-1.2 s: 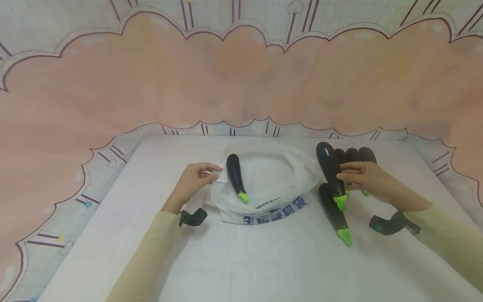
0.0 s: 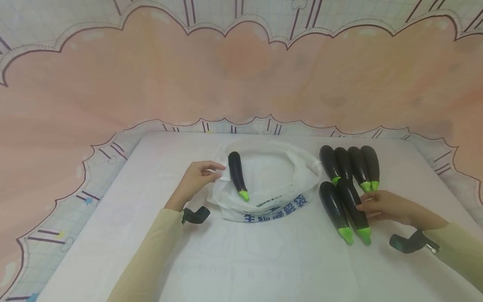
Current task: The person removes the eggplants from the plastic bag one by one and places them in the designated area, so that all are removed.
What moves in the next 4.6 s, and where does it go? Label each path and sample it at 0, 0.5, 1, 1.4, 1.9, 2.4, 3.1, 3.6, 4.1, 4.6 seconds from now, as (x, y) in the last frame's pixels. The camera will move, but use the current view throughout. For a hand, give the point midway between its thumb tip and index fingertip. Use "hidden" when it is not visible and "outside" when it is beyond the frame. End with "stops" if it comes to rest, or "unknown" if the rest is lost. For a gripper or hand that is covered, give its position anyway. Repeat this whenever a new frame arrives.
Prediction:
right hand: (353, 206) (355, 214) (354, 213) (353, 212) (356, 203) (349, 174) (288, 161) (255, 157) (240, 159) (236, 169)

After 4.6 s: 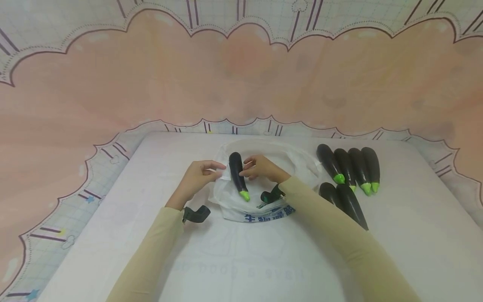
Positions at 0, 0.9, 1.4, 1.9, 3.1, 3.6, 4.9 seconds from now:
dark purple eggplant with green stem: (238, 175) (240, 174) (240, 174) (244, 173) (255, 166) (271, 159) (352, 173)
right hand: (237, 170) (236, 174) (235, 177) (239, 176) (255, 169) (272, 163) (357, 177)

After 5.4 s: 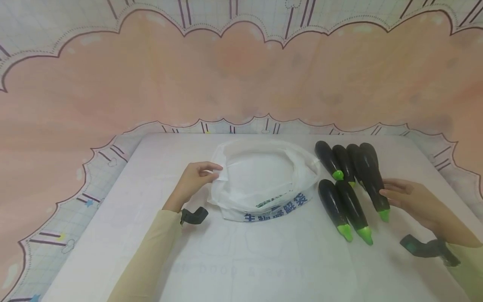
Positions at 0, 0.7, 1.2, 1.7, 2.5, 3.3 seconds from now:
dark purple eggplant with green stem: (372, 182) (374, 202) (374, 206) (373, 207) stops
right hand: (374, 187) (375, 204) (373, 208) (372, 210) (372, 205) (365, 165)

